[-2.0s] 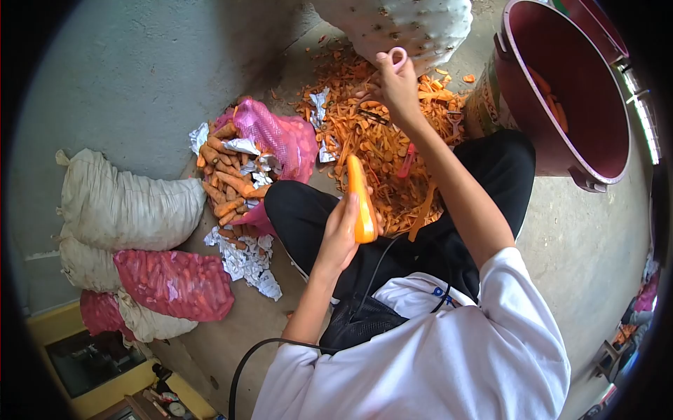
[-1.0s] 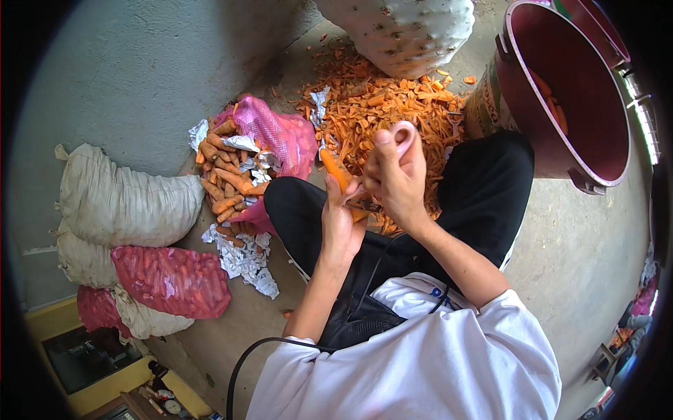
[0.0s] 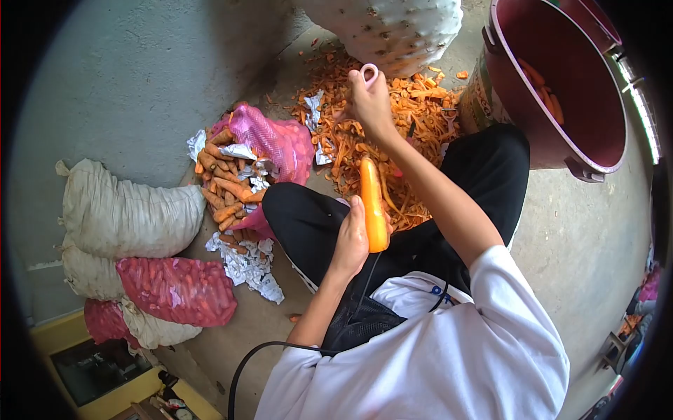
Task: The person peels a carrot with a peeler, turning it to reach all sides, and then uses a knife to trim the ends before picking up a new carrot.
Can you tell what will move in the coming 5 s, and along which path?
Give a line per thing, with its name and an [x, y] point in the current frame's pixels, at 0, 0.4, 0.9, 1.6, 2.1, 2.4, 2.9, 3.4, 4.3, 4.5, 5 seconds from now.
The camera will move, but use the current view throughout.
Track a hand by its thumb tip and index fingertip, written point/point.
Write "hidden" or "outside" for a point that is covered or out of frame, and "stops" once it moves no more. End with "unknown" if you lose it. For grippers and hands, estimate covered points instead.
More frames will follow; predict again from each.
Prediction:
peeled carrot: [373, 205] [341, 182] [330, 178] [334, 179] [365, 202] [340, 185] [336, 183] [341, 187] [362, 207] [352, 198] [354, 216]
pink peeler: [357, 97] [371, 133] [371, 174] [357, 168] [351, 100] [356, 101] [365, 176] [356, 170] [369, 90] [363, 93] [353, 189]
left hand: [352, 199]/[381, 203] [326, 176]/[349, 173] [311, 177]/[343, 175] [331, 183]/[342, 170] [343, 199]/[375, 196] [322, 179]/[348, 171] [312, 180]/[342, 173] [325, 189]/[350, 177] [342, 203]/[375, 200] [333, 195]/[364, 187] [329, 192]/[358, 191]
right hand: [354, 74]/[358, 78] [384, 91]/[390, 102] [382, 132]/[384, 144] [355, 123]/[363, 134] [344, 74]/[350, 78] [356, 65]/[361, 74] [372, 134]/[376, 146] [351, 114]/[361, 119] [366, 63]/[370, 66] [363, 56]/[369, 67] [342, 154]/[349, 157]

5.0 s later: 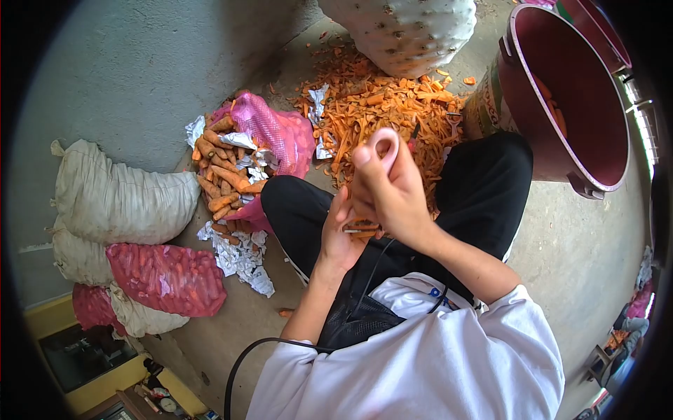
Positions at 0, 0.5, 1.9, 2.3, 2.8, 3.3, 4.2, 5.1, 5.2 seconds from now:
peeled carrot: [361, 215] [364, 203] [341, 182] [337, 184] [347, 205] [340, 193] [343, 203] [340, 192] [341, 196]
pink peeler: [369, 189] [408, 98] [359, 187] [358, 182] [379, 82] [361, 187] [355, 155] [360, 192] [359, 196]
left hand: [336, 189]/[366, 189] [345, 197]/[376, 199] [321, 194]/[347, 179] [316, 191]/[341, 182] [328, 203]/[360, 204] [323, 191]/[347, 189] [323, 197]/[354, 195] [325, 196]/[352, 188] [326, 198]/[353, 189]
right hand: [361, 152]/[367, 155] [417, 62]/[420, 75] [351, 141]/[355, 150] [351, 134]/[356, 142] [376, 47]/[382, 59] [361, 140]/[368, 149] [349, 107]/[353, 116] [355, 146]/[361, 155] [350, 153]/[357, 161]

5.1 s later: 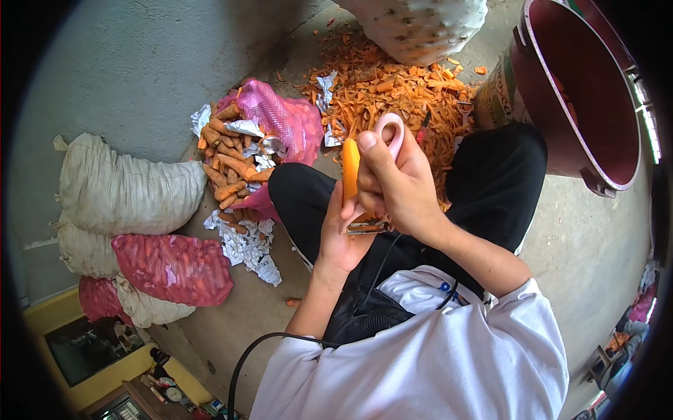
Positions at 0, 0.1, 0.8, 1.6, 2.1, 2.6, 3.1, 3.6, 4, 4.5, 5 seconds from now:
peeled carrot: [350, 181] [351, 184] [360, 180] [361, 179] [371, 198] [359, 183] [366, 192] [370, 183] [376, 202] [359, 174] [360, 150]
pink peeler: [373, 181] [372, 184] [384, 181] [386, 177] [412, 76] [381, 185] [409, 82] [398, 176] [414, 60] [421, 104] [403, 118]
left hand: [335, 185]/[363, 176] [336, 186]/[365, 178] [333, 192]/[368, 174] [337, 188]/[364, 179] [350, 197]/[375, 196] [337, 186]/[367, 200] [343, 193]/[379, 184] [348, 182]/[382, 185] [354, 198]/[385, 189] [343, 169]/[363, 167] [352, 142]/[359, 143]
right hand: [369, 132]/[374, 141] [363, 139]/[370, 148] [386, 135]/[388, 140] [394, 126]/[397, 138] [417, 37]/[420, 49] [381, 140]/[382, 144] [413, 37]/[418, 52] [399, 132]/[405, 133] [412, 29]/[418, 36] [412, 86]/[418, 85] [390, 97]/[394, 98]

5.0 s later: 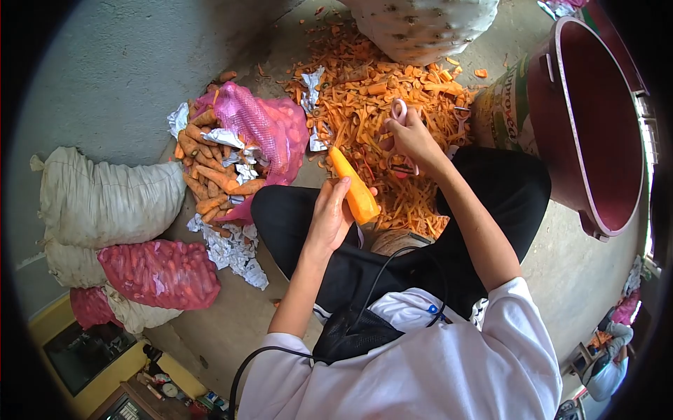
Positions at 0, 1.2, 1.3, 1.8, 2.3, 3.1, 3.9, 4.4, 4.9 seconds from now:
peeled carrot: [353, 187] [343, 164] [343, 164] [355, 172] [359, 177] [373, 181] [607, 103] hidden hidden
pink peeler: [400, 139] [371, 118] stops
red-handled knife: [404, 168] [410, 154] [416, 150] [375, 170] [379, 176] [391, 162] [585, 143] [516, 148] [380, 159]
large unpeeled carrot: [216, 177] [216, 177] [216, 177] [216, 177] [216, 177] [216, 177] [216, 177] [219, 176] [262, 162]
left hand: [344, 179]/[352, 177] [336, 151]/[350, 153] [348, 154]/[353, 155] [361, 177]/[347, 170] [365, 183]/[354, 177] [383, 191]/[368, 172] [217, 169]/[216, 171] [225, 170]/[210, 179] [252, 171]/[250, 162]
right hand: [388, 119]/[393, 119] [405, 150]/[418, 147] [411, 144]/[422, 143] [376, 172]/[389, 175] [382, 185]/[395, 185] [374, 167]/[377, 168] [623, 148]/[599, 105] [523, 133]/[507, 119] [364, 155]/[362, 155]

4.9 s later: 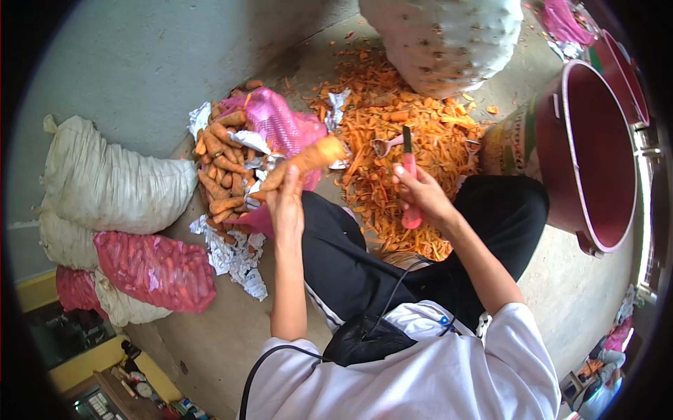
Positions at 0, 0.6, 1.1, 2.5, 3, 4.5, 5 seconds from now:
pink peeler: [390, 144] [390, 144] [390, 144] [390, 144] [390, 144] [392, 144] [409, 142]
red-handled knife: [409, 175] [432, 171] [428, 198] [420, 218] [433, 209] [414, 177] [414, 177]
large unpeeled carrot: [302, 164] [412, 194] [394, 213] [395, 206] [382, 195] [367, 171] [373, 174]
left hand: [292, 170]/[289, 162] [425, 218]/[416, 192] [405, 226]/[400, 201] [403, 219]/[396, 200] [400, 199]/[376, 180] [352, 168]/[370, 165] [356, 167]/[378, 168]
right hand: [398, 169]/[394, 170] [415, 196]/[427, 174] [422, 218]/[434, 205] [393, 227]/[417, 218] [421, 174]/[409, 183] [396, 133]/[413, 142] [410, 121]/[405, 129]

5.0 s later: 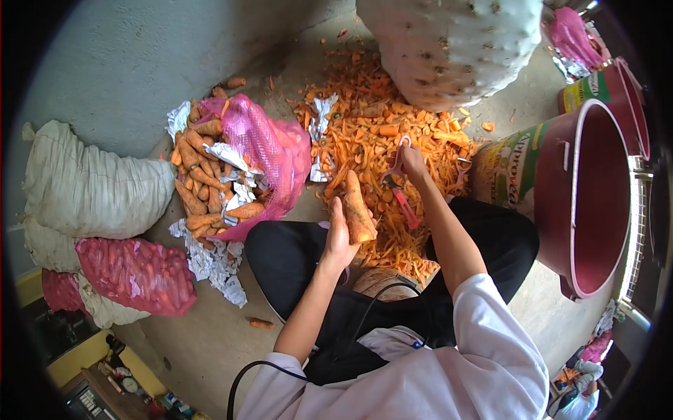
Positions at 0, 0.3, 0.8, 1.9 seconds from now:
pink peeler: [397, 164] [413, 176] [438, 250] [396, 260]
large unpeeled carrot: [356, 208] [362, 230] [368, 255] [371, 256]
left hand: [338, 200]/[362, 202] [346, 219]/[365, 216] [356, 244]/[374, 240] [356, 248]/[380, 254]
right hand: [402, 142]/[395, 149] [425, 153]/[414, 161] [458, 220]/[432, 224] [407, 229]/[406, 242]

